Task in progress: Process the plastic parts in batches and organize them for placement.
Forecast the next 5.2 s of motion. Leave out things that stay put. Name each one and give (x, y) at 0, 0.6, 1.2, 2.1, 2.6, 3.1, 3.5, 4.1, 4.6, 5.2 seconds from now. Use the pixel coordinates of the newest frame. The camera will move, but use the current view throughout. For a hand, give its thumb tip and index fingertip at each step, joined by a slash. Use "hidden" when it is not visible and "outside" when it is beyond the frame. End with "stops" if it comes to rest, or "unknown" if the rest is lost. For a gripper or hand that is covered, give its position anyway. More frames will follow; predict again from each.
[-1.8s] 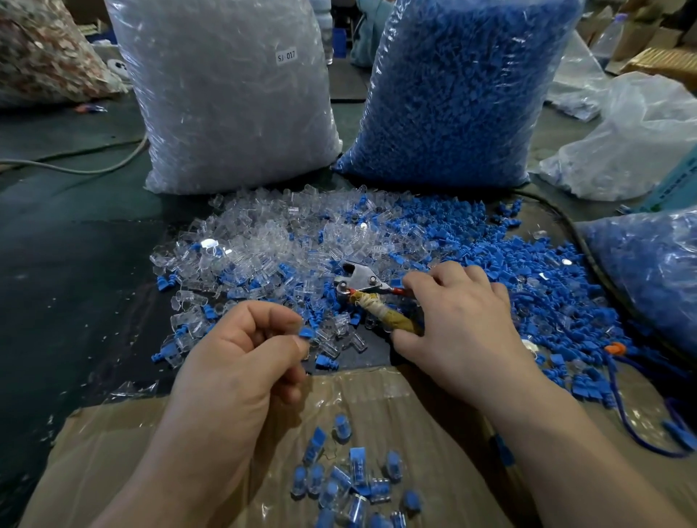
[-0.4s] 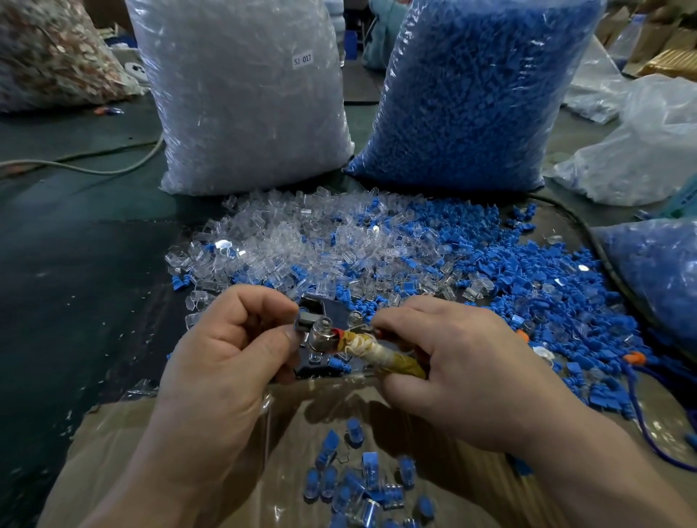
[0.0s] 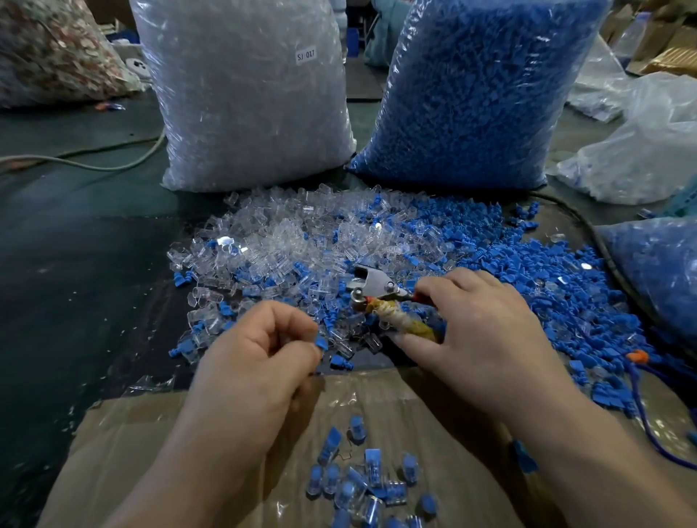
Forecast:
pliers with red and taped yellow handles: (388, 302) (403, 298) (403, 298) (403, 298) (403, 298) (403, 298) (403, 298) (403, 298) (403, 298) (403, 282)
blue and clear plastic clip: (320, 342) (345, 345) (367, 367) (346, 433) stops
blue and clear plastic clip: hidden hidden hidden hidden hidden (332, 346) (332, 337) (338, 332) (328, 329) (314, 324)
left hand: (312, 347)/(323, 333) (340, 349)/(347, 329) (376, 376)/(370, 358) (329, 353)/(327, 311) (321, 359)/(324, 347) (328, 355)/(328, 348) (325, 349)/(334, 338) (335, 337)/(345, 318) (329, 342)/(325, 320) (310, 343)/(311, 322)
right hand: (389, 334)/(406, 285) (351, 341)/(360, 355) (370, 360)/(384, 395) (318, 361)/(333, 348) (331, 353)/(332, 330) (333, 353)/(333, 330) (324, 347)/(327, 330) (333, 343)/(334, 331) (346, 335)/(331, 307) (413, 313)/(420, 266)

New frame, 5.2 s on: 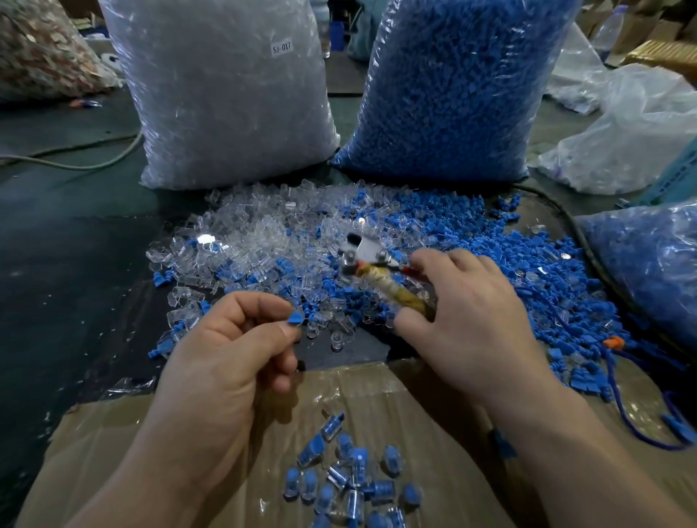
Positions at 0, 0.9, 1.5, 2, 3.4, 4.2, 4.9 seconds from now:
pliers with red and taped yellow handles: (383, 274) (342, 326) (366, 308) (378, 288) stops
blue and clear plastic clip: (295, 319) (283, 319) (289, 325) (323, 338) (334, 425) stops
left hand: (292, 337)/(292, 316) (275, 324)/(279, 310) (279, 329)/(283, 318) (316, 335)/(322, 320) (322, 352)/(312, 359) (314, 345)/(311, 339) (307, 336)/(307, 312)
right hand: (395, 306)/(402, 259) (362, 357)/(344, 312) (378, 340)/(381, 288) (318, 342)/(332, 339) (329, 360)/(361, 335) (329, 332)/(344, 327) (322, 340)/(325, 316)

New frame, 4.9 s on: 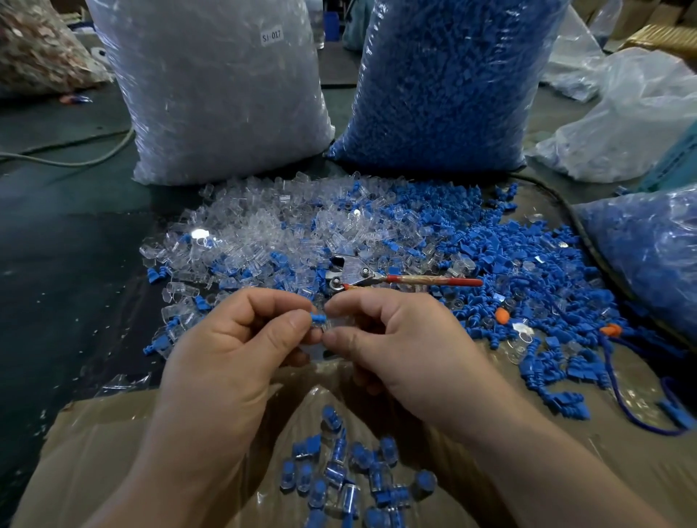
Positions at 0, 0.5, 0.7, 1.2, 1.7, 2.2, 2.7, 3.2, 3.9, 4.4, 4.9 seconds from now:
pliers with red and taped yellow handles: (376, 280) (376, 280) (376, 280) (376, 280) (376, 280) (374, 290) (350, 284) (337, 315) (372, 287) (383, 277) (383, 277)
blue and clear plastic clip: (319, 321) (326, 328) (326, 326) (331, 340) (321, 338) (306, 322) (284, 309) (275, 301) (277, 315) (314, 328) (314, 330)
left hand: (300, 330)/(301, 306) (317, 330)/(320, 313) (309, 324)/(327, 307) (326, 352)/(323, 332) (317, 342)/(319, 331) (301, 333)/(303, 324) (282, 326)/(278, 306) (267, 319)/(272, 300) (269, 324)/(274, 315) (306, 330)/(306, 315) (299, 313)/(306, 357)
right hand: (317, 333)/(320, 309) (331, 326)/(305, 317) (334, 313)/(316, 320) (329, 313)/(331, 325) (327, 335)/(321, 335) (374, 318)/(398, 259) (369, 321)/(370, 301) (364, 354)/(346, 292) (378, 323)/(389, 277) (322, 330)/(332, 324) (322, 326)/(341, 348)

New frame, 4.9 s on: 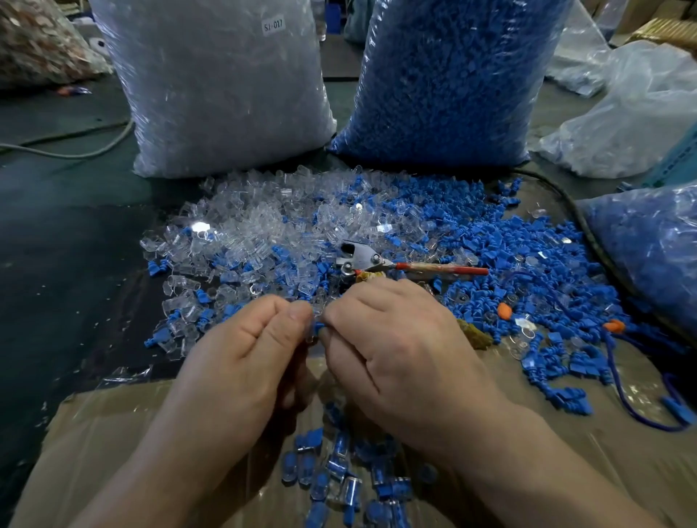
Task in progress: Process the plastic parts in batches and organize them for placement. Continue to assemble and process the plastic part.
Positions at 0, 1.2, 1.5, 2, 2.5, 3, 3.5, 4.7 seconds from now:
left hand: (302, 306)/(309, 350) (329, 336)/(325, 305) (307, 329)/(310, 292) (323, 325)/(320, 322) (307, 324)/(296, 309) (300, 324)/(308, 318) (308, 334)/(320, 324) (320, 339)/(326, 347)
right hand: (325, 319)/(343, 341) (347, 312)/(356, 306) (338, 306)/(337, 299) (308, 344)/(317, 330) (322, 334)/(317, 302) (540, 388)/(560, 346) (476, 373)/(538, 289) (390, 305)/(402, 285)

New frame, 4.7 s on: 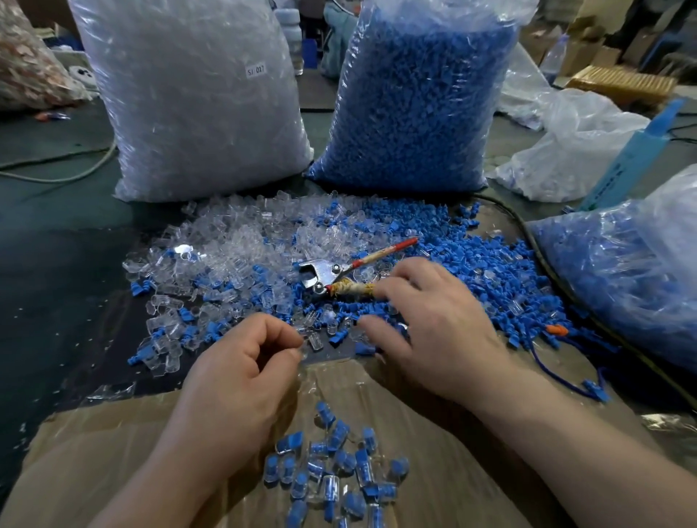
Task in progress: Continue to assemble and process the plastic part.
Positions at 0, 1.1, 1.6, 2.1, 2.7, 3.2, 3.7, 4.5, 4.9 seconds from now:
pliers with red and taped yellow handles: (351, 277) (347, 275) (347, 275) (347, 275) (347, 275) (347, 275) (344, 286) (359, 255) (336, 329)
clear plastic shell: hidden hidden (298, 326) (298, 325) (308, 331) (294, 335) (302, 337) (284, 322) (278, 327)
small blue plastic insert: hidden hidden (365, 316) (340, 313) (312, 333) (298, 336) (305, 340) (289, 322) (281, 325)
left hand: (298, 348)/(304, 354) (299, 341)/(301, 343) (295, 332)/(300, 316) (294, 335)/(294, 321) (312, 344)/(316, 328) (302, 347)/(297, 328) (304, 350)/(305, 329) (289, 343)/(288, 321) (273, 344)/(281, 324)
right hand: (360, 314)/(373, 297) (346, 322)/(361, 309) (356, 301)/(349, 299) (347, 306)/(335, 310) (318, 337)/(307, 338) (334, 332)/(328, 263) (349, 327)/(358, 267) (362, 285)/(374, 252) (355, 358)/(342, 306)

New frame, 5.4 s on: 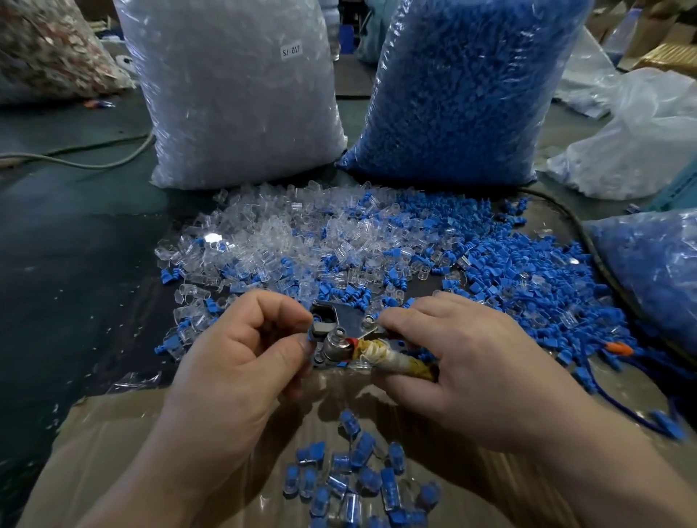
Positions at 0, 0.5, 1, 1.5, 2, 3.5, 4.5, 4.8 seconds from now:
pliers with red and taped yellow handles: (368, 341) (374, 342) (404, 311) (415, 297) stops
clear plastic shell: (309, 334) (314, 332) (321, 347) (338, 348) (347, 348) hidden hidden hidden
small blue plastic insert: (310, 336) (318, 342) (325, 347) (341, 348) hidden hidden hidden hidden
small blue plastic insert: hidden hidden hidden hidden hidden hidden (379, 320) (389, 298)
left hand: (308, 345)/(309, 326) (306, 355)/(315, 331) (313, 354)/(326, 346) (332, 346)/(346, 333) (350, 328)/(337, 368) (335, 355)/(334, 346) (346, 364)/(327, 328) (339, 353)/(334, 340)
right hand: (376, 378)/(362, 316) (382, 374)/(376, 342) (399, 341)/(411, 282) (341, 352)/(354, 358) (348, 347)/(365, 378) (363, 339)/(372, 341) (372, 332)/(361, 311) (383, 305)/(376, 302)

